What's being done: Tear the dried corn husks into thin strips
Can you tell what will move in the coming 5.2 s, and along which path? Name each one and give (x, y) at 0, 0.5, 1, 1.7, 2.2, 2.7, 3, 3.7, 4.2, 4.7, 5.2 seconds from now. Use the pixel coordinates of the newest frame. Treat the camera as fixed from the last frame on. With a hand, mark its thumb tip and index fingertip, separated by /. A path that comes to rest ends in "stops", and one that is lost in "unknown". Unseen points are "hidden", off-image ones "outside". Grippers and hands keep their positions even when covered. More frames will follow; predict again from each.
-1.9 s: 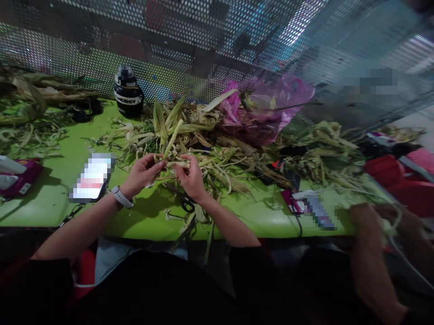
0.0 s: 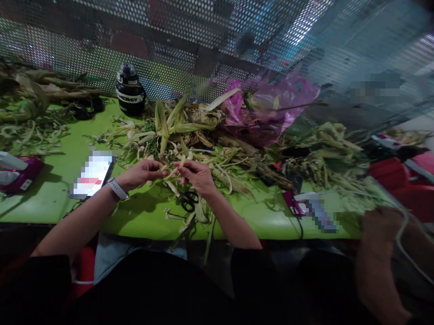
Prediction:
pale corn husk strip: (172, 171) (170, 171) (171, 170) (169, 173) (171, 172) (172, 178) (174, 182) (178, 185) (175, 180) (175, 171) (170, 166)
left hand: (170, 174)/(165, 178) (170, 175)/(165, 176) (171, 176)/(166, 168) (172, 181)/(169, 171) (172, 179)/(168, 174) (173, 187)/(173, 187) (175, 189)/(175, 193) (182, 191)/(183, 197) (177, 180)/(170, 186) (173, 170)/(167, 176) (169, 165)/(158, 170)
right hand: (178, 169)/(173, 167) (172, 174)/(171, 175) (173, 174)/(174, 170) (173, 176)/(172, 175) (176, 175)/(175, 168) (171, 169)/(172, 169) (169, 171)/(168, 172) (175, 162)/(172, 164) (179, 160)/(181, 165) (184, 156)/(182, 166) (175, 168)/(178, 174)

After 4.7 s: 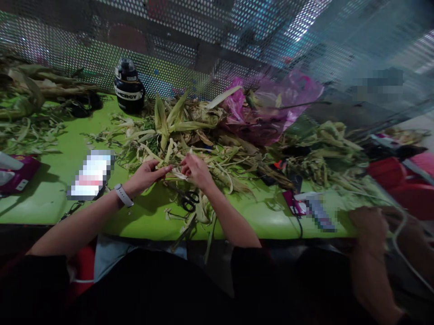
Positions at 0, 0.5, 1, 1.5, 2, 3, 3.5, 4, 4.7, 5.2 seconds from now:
pale corn husk strip: (176, 171) (171, 166) (165, 168) (162, 174) (160, 175) (167, 183) (171, 188) (172, 190) (172, 180) (173, 181)
left hand: (174, 170)/(167, 175) (169, 165)/(158, 170) (168, 163)/(170, 162) (172, 167)/(174, 171) (168, 165)/(170, 164) unknown
right hand: (184, 156)/(182, 165) (175, 168)/(178, 174) (166, 176)/(166, 178) (161, 187)/(164, 191) (159, 195)/(161, 198) (181, 161)/(179, 153) (171, 172)/(169, 177) (169, 171)/(170, 176) (175, 164)/(175, 168) (179, 160)/(179, 165)

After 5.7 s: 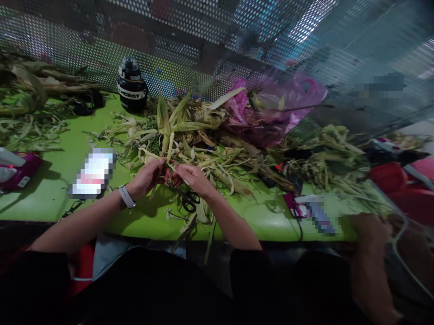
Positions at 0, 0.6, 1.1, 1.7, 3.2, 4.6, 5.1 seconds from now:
left hand: (166, 159)/(170, 167) (169, 162)/(166, 169) (166, 159)/(168, 162) (171, 167)/(173, 174) stops
right hand: (175, 167)/(175, 179) (167, 183)/(174, 190) (178, 168)/(182, 176) (179, 167)/(179, 173) (180, 170)/(180, 173) (179, 173)/(175, 172) (178, 170)/(177, 171)

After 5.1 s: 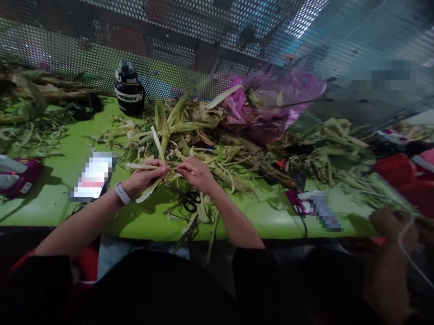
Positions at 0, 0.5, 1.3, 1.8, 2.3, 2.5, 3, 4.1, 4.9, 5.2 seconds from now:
pale corn husk strip: (165, 167) (166, 162) (165, 162) (168, 166) (173, 173) (173, 171) (171, 178) (215, 144) (167, 177) (169, 175)
left hand: (168, 169)/(166, 173) (166, 167)/(165, 160) (167, 164)/(169, 158) (169, 171)/(168, 166) (171, 181)/(170, 172) (170, 175)/(169, 170) (170, 179)/(170, 177) (148, 155)/(148, 155) (163, 161)/(162, 156) (163, 162)/(163, 158)
right hand: (177, 171)/(176, 172) (167, 178)/(172, 183) (171, 175)/(170, 177) (188, 165)/(188, 168) (176, 168)/(180, 176) (178, 166)/(180, 173) (175, 163)/(174, 176) (204, 150)/(204, 152) (167, 182)/(160, 179) (169, 182)/(164, 178)

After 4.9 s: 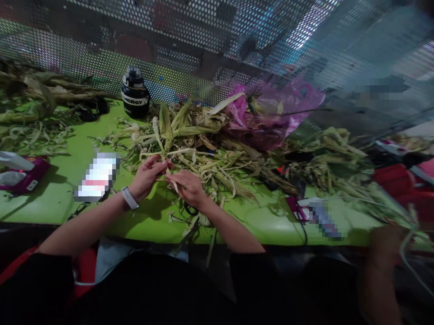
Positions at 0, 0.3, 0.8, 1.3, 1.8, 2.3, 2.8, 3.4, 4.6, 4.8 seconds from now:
pale corn husk strip: (171, 179) (173, 177) (179, 164) (173, 166) (176, 166) (180, 164) (181, 162) (181, 162) (171, 166) (176, 167)
left hand: (167, 163)/(166, 158) (168, 164)/(167, 160) (173, 170)/(176, 165) (168, 165)/(166, 159) (173, 177)/(178, 171) (176, 176)/(177, 166) (176, 174)/(178, 161) (177, 171)/(178, 166) (168, 166)/(165, 160) (171, 173)/(172, 167)
right hand: (171, 184)/(164, 180) (173, 184)/(168, 179) (182, 168)/(182, 169) (175, 173)/(175, 167) (178, 170)/(179, 170) (181, 168)/(182, 170) (182, 164)/(185, 168) (181, 164)/(181, 170) (174, 178)/(170, 176) (180, 169)/(180, 170)

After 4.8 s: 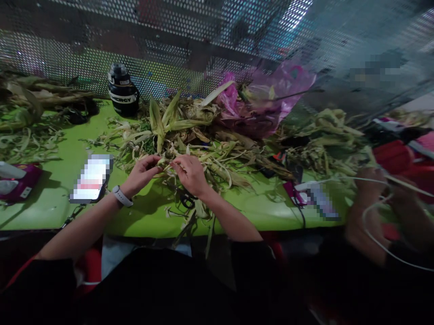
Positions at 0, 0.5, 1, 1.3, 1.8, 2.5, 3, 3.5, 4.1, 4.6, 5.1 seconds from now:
left hand: (163, 169)/(164, 164) (165, 166)/(164, 164) (164, 165)/(160, 167) (169, 170)/(169, 169) (168, 168)/(165, 167) (169, 170)/(168, 167) (168, 168)/(168, 165) (167, 171)/(169, 170) (171, 180)/(174, 179) (170, 175)/(172, 181) (170, 173)/(171, 176)
right hand: (172, 164)/(172, 166) (175, 160)/(180, 149) (179, 161)/(178, 148) (171, 170)/(166, 166) (170, 168)/(171, 168) (172, 165)/(177, 157) (173, 166)/(175, 159) (173, 169)/(173, 168) (171, 168)/(170, 167) (171, 168)/(174, 168) (179, 156)/(177, 162)

